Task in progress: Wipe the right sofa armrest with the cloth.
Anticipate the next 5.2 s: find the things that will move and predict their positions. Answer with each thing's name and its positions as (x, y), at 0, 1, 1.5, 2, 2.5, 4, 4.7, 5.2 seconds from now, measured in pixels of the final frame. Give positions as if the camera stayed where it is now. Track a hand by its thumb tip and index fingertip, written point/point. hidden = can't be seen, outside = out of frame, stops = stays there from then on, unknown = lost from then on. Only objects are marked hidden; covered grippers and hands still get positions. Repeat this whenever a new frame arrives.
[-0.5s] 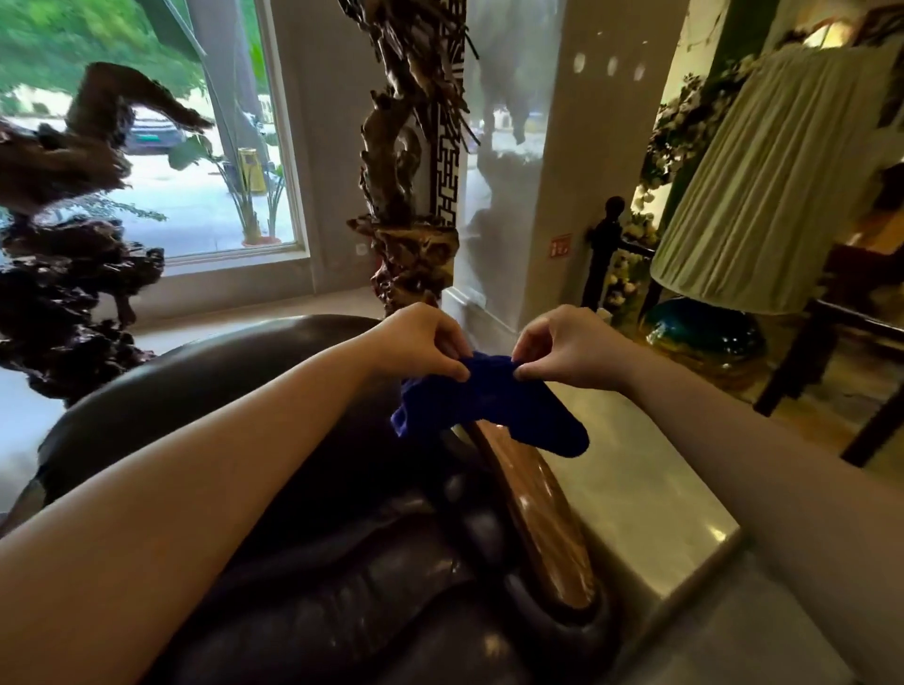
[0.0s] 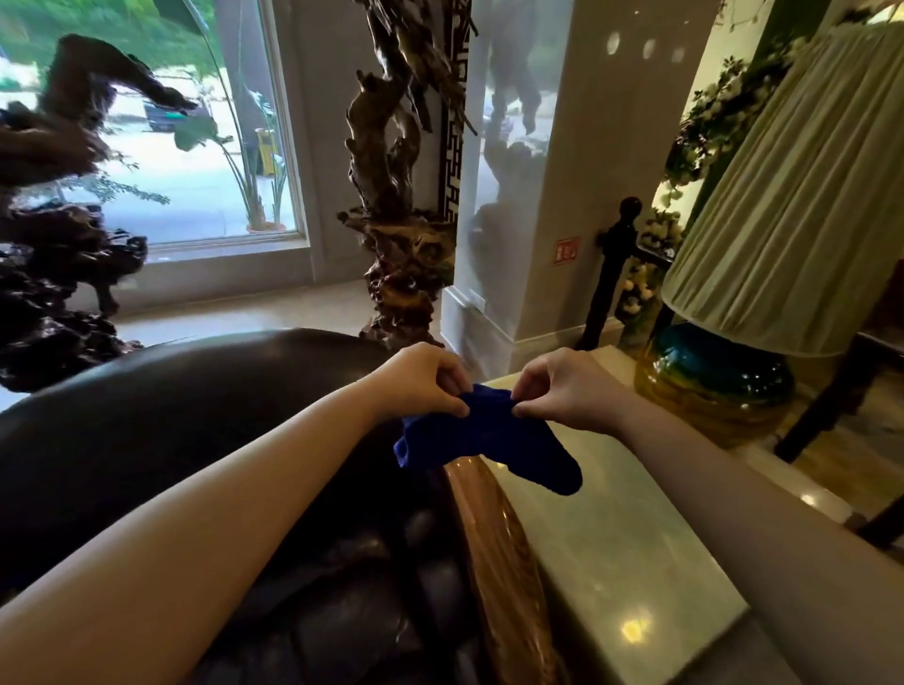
blue cloth: (487, 435) (519, 553) (509, 568) (506, 565) (490, 529) (449, 433) (446, 430) (459, 445)
left hand: (468, 413)/(473, 395) (494, 535)/(495, 524) (485, 545)/(483, 533) (490, 545)/(471, 523) (469, 508)/(449, 492) (444, 426)/(431, 408) (439, 428)/(432, 413) (454, 441)/(454, 443)
right hand: (509, 411)/(505, 403) (514, 521)/(512, 517) (499, 529)/(500, 523) (502, 531)/(506, 503) (486, 495)/(495, 471) (452, 421)/(452, 401) (449, 427)/(447, 416) (463, 440)/(462, 439)

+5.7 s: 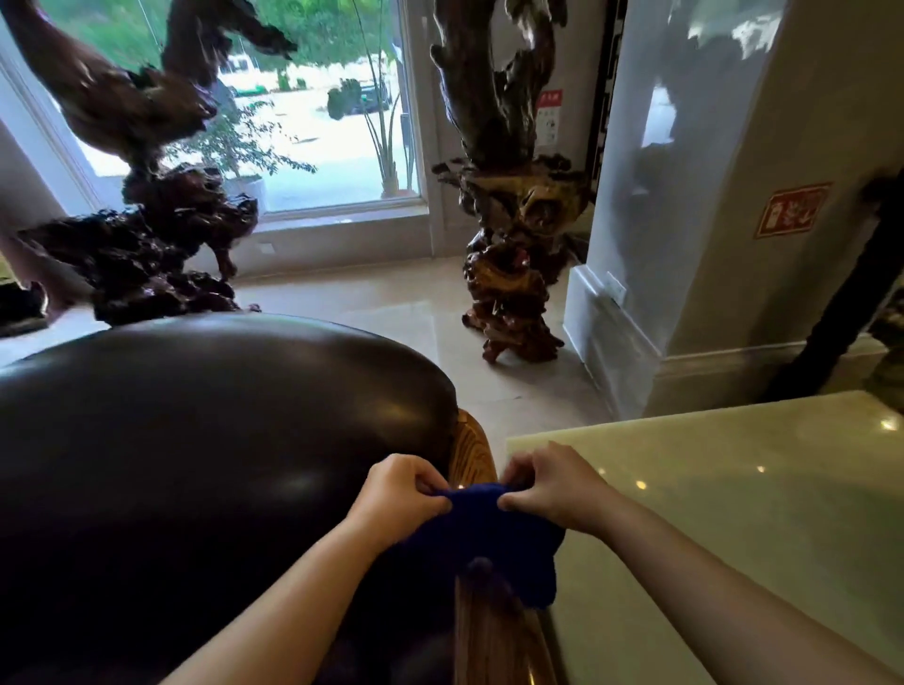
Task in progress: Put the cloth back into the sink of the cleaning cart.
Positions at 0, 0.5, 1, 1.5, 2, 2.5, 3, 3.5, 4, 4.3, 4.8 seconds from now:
blue cloth: (486, 534) (132, 313) hidden hidden hidden hidden hidden hidden hidden hidden hidden
left hand: (446, 503)/(451, 494) outside unknown
right hand: (496, 499)/(496, 492) (221, 178)/(173, 171) unknown

